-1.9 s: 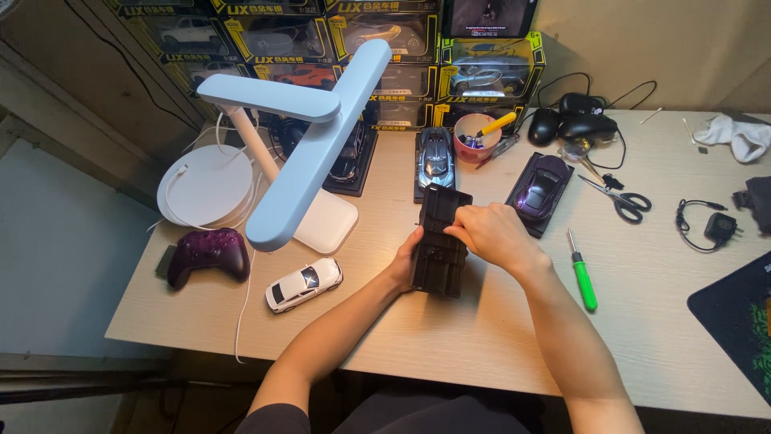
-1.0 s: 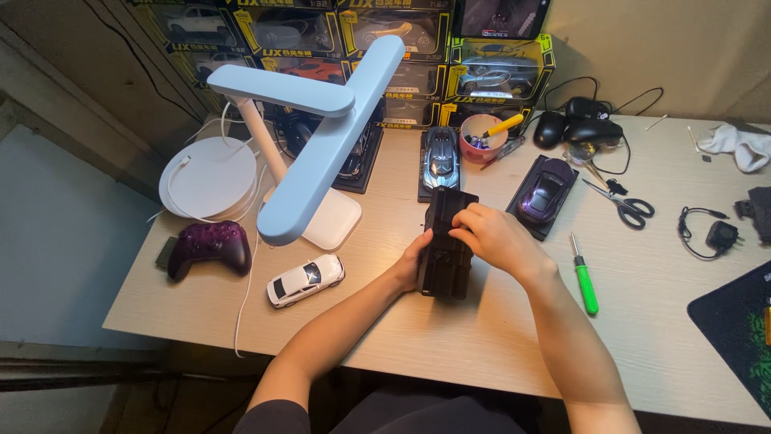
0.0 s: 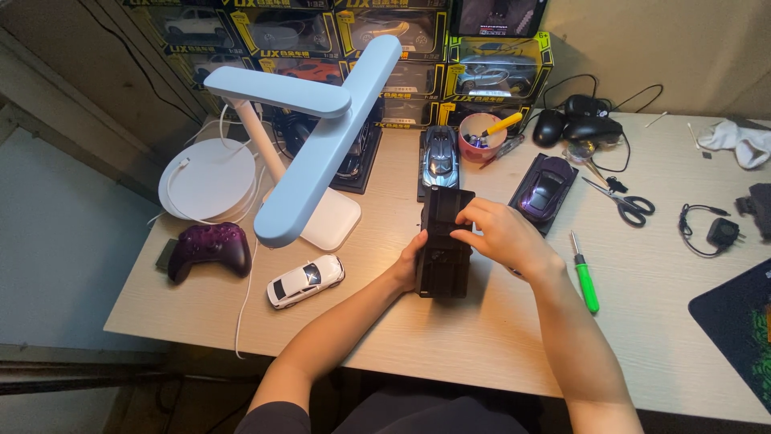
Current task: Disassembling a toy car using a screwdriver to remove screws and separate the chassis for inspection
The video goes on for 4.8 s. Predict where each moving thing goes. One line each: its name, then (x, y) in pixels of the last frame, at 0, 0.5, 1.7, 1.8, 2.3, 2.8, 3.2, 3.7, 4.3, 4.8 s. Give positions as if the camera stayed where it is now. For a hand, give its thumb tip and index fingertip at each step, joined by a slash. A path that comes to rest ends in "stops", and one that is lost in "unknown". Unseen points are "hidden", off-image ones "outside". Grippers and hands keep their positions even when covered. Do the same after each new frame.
blue toy car on black base: (446, 242) (445, 240) (430, 237) (430, 237) (422, 220) (394, 174) (393, 163) stops
black toy car on black base: (354, 157) (354, 157) (354, 157) (354, 157) (354, 157) (354, 157) (354, 157) (354, 157) (356, 153) (373, 124)
left hand: (426, 229)/(457, 230) (429, 232)/(456, 233) (397, 208)/(454, 219) (396, 212)/(453, 223) (390, 203)/(442, 207) (416, 184)/(371, 178) (412, 169)/(366, 141) (415, 155)/(379, 145) (372, 159)/(338, 143) (374, 128)/(332, 102)
right hand: (456, 233)/(462, 224) (453, 229)/(461, 227) (491, 229)/(492, 225) (494, 228)/(494, 223) (508, 234)/(511, 225) (560, 254)/(563, 240) (578, 263)/(577, 244) (578, 263)/(578, 245) (582, 266)/(583, 244) (569, 268)/(573, 246)

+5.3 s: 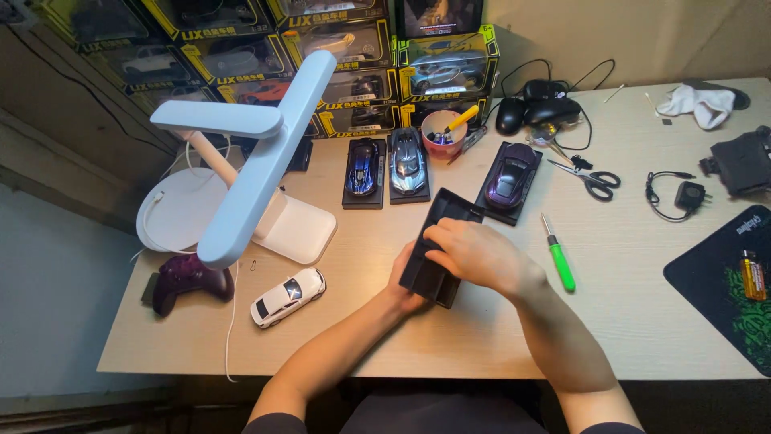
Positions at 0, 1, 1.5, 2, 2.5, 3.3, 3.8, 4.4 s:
black toy car on black base: (440, 247) (431, 244) (428, 243) (424, 240) (430, 242) stops
left hand: (413, 224)/(433, 229) (421, 234)/(443, 241) stops

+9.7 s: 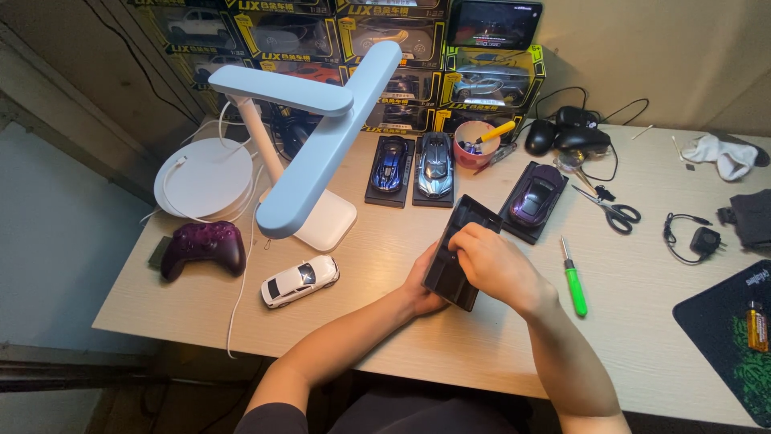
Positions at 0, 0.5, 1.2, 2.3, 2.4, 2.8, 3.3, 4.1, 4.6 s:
black toy car on black base: (463, 253) (463, 254) (463, 253) (462, 252) (461, 253) (458, 249) (459, 250) (428, 220) (437, 227)
small black thumb screw: hidden hidden hidden hidden hidden (474, 237) (487, 235) stops
left hand: (445, 236)/(464, 248) (445, 237)/(464, 249) (443, 238)/(464, 250) (444, 239)/(463, 252) (445, 239)/(463, 252) (443, 239)/(466, 245) (444, 236)/(467, 242) (429, 219)/(452, 224) (431, 221)/(455, 226)
right hand: (458, 250)/(454, 254) (454, 255)/(455, 257) (451, 260)/(453, 259) (450, 254)/(448, 258) (451, 255)/(449, 258) (482, 237)/(481, 232) (495, 233)/(486, 226) (498, 232)/(493, 234) (486, 226)/(485, 226)

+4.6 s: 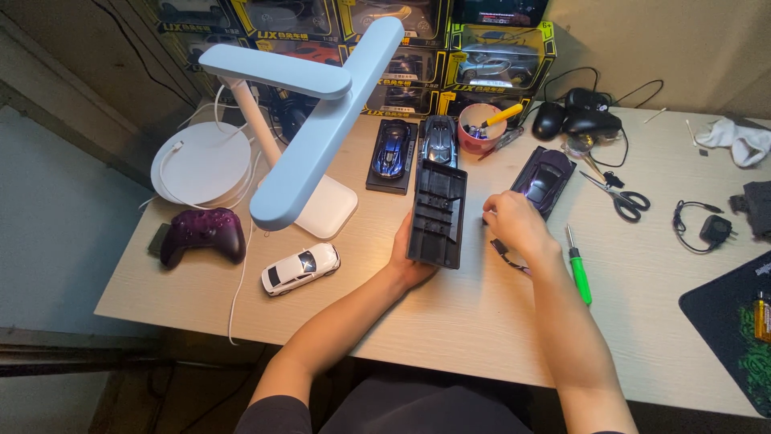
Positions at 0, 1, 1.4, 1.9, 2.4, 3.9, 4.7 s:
black toy car on black base: (437, 215) (448, 222) stops
small black thumb screw: (440, 203) (453, 208) (457, 211) stops
right hand: (488, 213)/(487, 213) (456, 212)/(456, 210) (458, 209)/(470, 218) (458, 206)/(470, 219) (460, 214)/(471, 217) (467, 209)/(461, 215) (459, 214)/(467, 210)

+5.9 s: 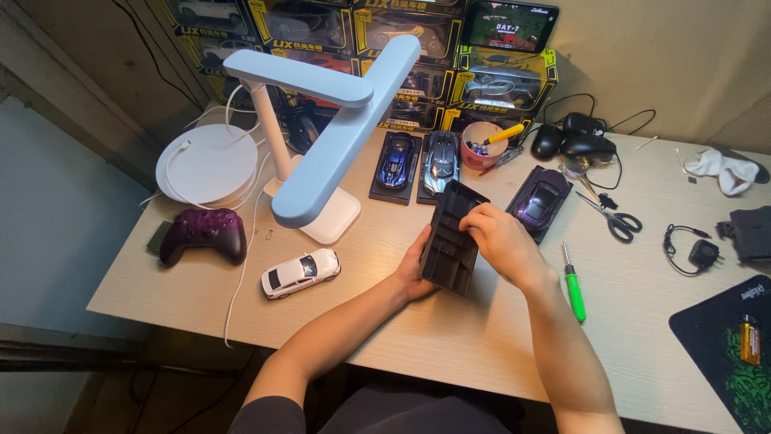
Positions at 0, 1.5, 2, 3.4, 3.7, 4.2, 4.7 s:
black toy car on black base: (454, 237) (455, 237) (456, 236) (439, 222) (425, 216) (420, 213) (418, 211)
small black thumb screw: (463, 228) (464, 225) (466, 227) (504, 212) hidden hidden hidden
left hand: (428, 224)/(459, 230) (430, 224)/(461, 230) (430, 225)/(459, 231) (409, 213)/(440, 215) (396, 213)/(427, 212) (393, 211)/(425, 211) (391, 209)/(420, 208)
right hand: (468, 228)/(466, 229) (466, 226)/(471, 223) (466, 230)/(466, 228) (508, 213)/(503, 211) (505, 224)/(502, 220) (439, 266)/(441, 259) (446, 259)/(452, 260)

